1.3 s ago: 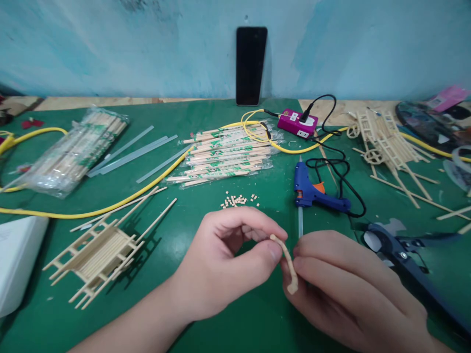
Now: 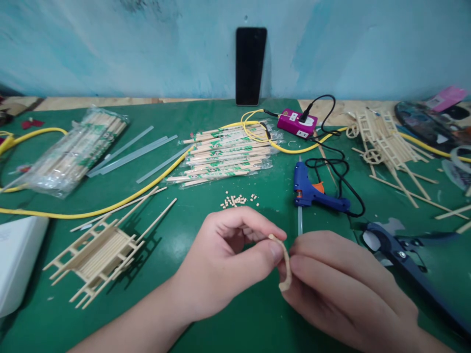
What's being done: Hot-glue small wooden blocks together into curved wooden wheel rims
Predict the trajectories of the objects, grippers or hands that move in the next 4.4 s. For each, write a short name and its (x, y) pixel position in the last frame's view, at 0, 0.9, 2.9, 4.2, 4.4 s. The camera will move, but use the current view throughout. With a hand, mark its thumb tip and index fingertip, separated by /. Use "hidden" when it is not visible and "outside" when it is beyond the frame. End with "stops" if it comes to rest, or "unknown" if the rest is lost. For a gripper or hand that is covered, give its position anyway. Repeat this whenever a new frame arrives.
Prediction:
curved wooden rim piece: (287, 259) (294, 238) (262, 227) (271, 210) (273, 210)
blue hot glue gun: (311, 193) (311, 193) hidden (357, 241) (356, 239)
left hand: (307, 265)/(294, 245) (299, 249)/(281, 234) (268, 208)/(262, 209) (263, 220)/(264, 222) (264, 220)/(267, 219)
right hand: (297, 256)/(287, 272) (286, 237)/(291, 241) unknown

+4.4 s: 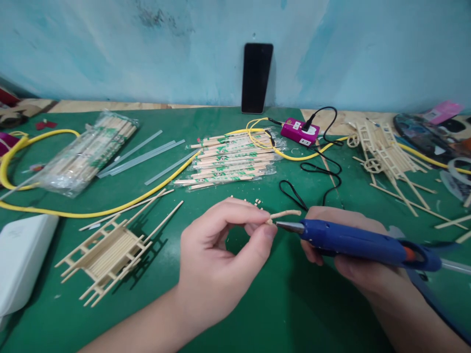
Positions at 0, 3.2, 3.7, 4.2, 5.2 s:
blue hot glue gun: (359, 243) (351, 238) stops

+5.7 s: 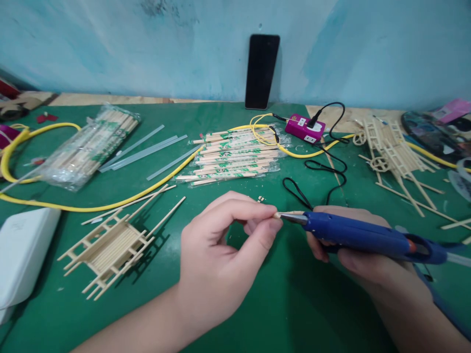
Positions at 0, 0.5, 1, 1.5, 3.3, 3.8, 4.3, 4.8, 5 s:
curved wooden rim piece: (287, 214) (276, 215) (274, 201) (249, 185) (256, 188) (259, 189) (259, 190) (258, 187) (248, 180)
blue hot glue gun: (361, 235) (361, 234) (392, 196) (377, 195) outside (383, 200) (330, 204) (326, 207) (329, 212)
left hand: (274, 219)/(282, 219) (272, 216)/(280, 216) (260, 205)/(262, 205) (240, 189)/(235, 191) (245, 195)/(242, 195) (247, 196)/(245, 196) (248, 196)/(246, 197) (245, 196)/(245, 197) (237, 188)/(235, 188)
right hand: (318, 240)/(324, 258) (323, 235)/(329, 257) (385, 222)/(357, 224) (373, 220)/(346, 226) (470, 173)/outside unknown

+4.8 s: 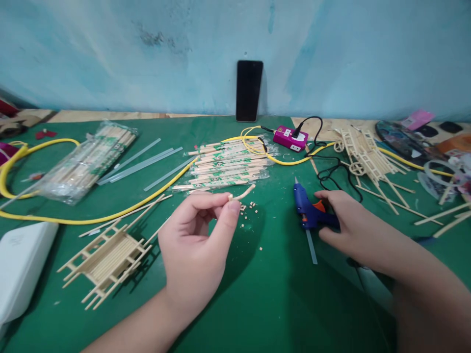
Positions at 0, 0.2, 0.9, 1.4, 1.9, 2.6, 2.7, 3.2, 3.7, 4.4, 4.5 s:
curved wooden rim piece: (244, 194) (235, 189) (224, 186) (228, 186) (240, 195) (265, 232) (266, 235) stops
tiny wooden block: hidden hidden hidden hidden hidden (285, 214) (279, 218) (275, 219) (272, 224) stops
left hand: (234, 202)/(233, 203) (227, 196)/(225, 196) (216, 185)/(213, 184) (219, 186)/(217, 183) (230, 193)/(227, 191) (255, 225)/(264, 220) (256, 225)/(265, 220) (259, 227)/(265, 224) (257, 229)/(267, 227) stops
right hand: (321, 223)/(312, 199) (318, 202)/(313, 192) (258, 204)/(255, 210) (255, 206)/(252, 212) (265, 215)/(261, 217) (284, 216)/(287, 216) (278, 218)/(281, 215) (273, 218)/(274, 218) (271, 225)/(275, 226) (272, 228)/(273, 229) (272, 229)/(273, 230)

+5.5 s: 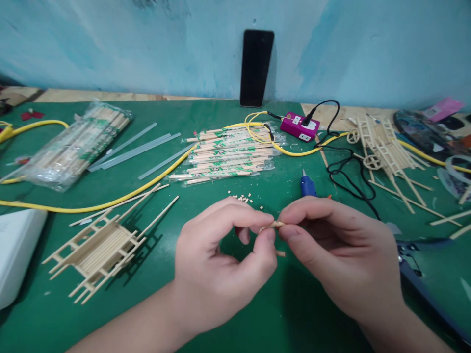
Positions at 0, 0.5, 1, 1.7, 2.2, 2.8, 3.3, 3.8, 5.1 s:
curved wooden rim piece: (273, 239) (273, 239) (273, 240) (273, 239) (275, 238) (274, 239) (274, 239) (274, 239) (261, 233)
tiny wooden block: (280, 225) (280, 225) (280, 224) (283, 224) (284, 223) (283, 225) (282, 224) (282, 225) (271, 206)
left hand: (265, 227)/(279, 229) (265, 227)/(278, 231) (265, 227)/(279, 231) (265, 228)/(278, 229) (268, 230)/(283, 230) (267, 231)/(283, 233) (266, 229)/(282, 232) (266, 230)/(282, 233) (277, 212)/(271, 210)
right hand: (278, 224)/(282, 227) (280, 226)/(283, 230) (281, 227)/(283, 230) (285, 229)/(285, 224) (285, 226)/(286, 228) (284, 226)/(285, 231) (283, 226)/(284, 229) (283, 227)/(284, 230) (269, 222)/(266, 210)

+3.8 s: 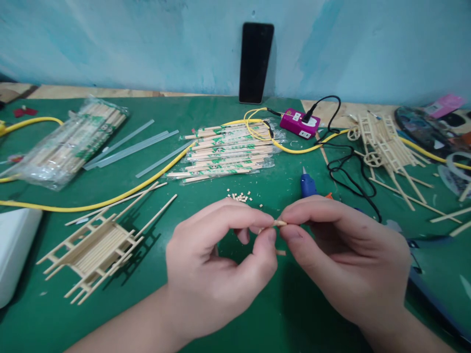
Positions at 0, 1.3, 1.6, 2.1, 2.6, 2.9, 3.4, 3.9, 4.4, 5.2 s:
curved wooden rim piece: (274, 238) (260, 232) (263, 231) (267, 248) (265, 242) (258, 228) (245, 218) (260, 221) (269, 224) (271, 232)
tiny wooden block: (282, 224) (270, 205) (272, 206) (281, 226) (278, 218) (270, 205) (253, 191) (269, 200) (279, 213) (279, 217)
left hand: (265, 229)/(282, 232) (276, 210)/(271, 209) (282, 213)/(275, 216) (290, 229)/(285, 235) (285, 223)/(280, 230) (277, 211)/(272, 219) (262, 199)/(260, 205) (275, 206)/(266, 211) (267, 217)/(270, 219) (266, 223)/(271, 223)
right hand: (283, 226)/(284, 228) (268, 220)/(265, 209) (289, 205)/(286, 216) (281, 220)/(273, 221) (298, 212)/(293, 232) (332, 199)/(328, 216) (317, 193)/(315, 218) (292, 200)/(280, 184) (280, 217)/(281, 214) (278, 217)/(279, 225)

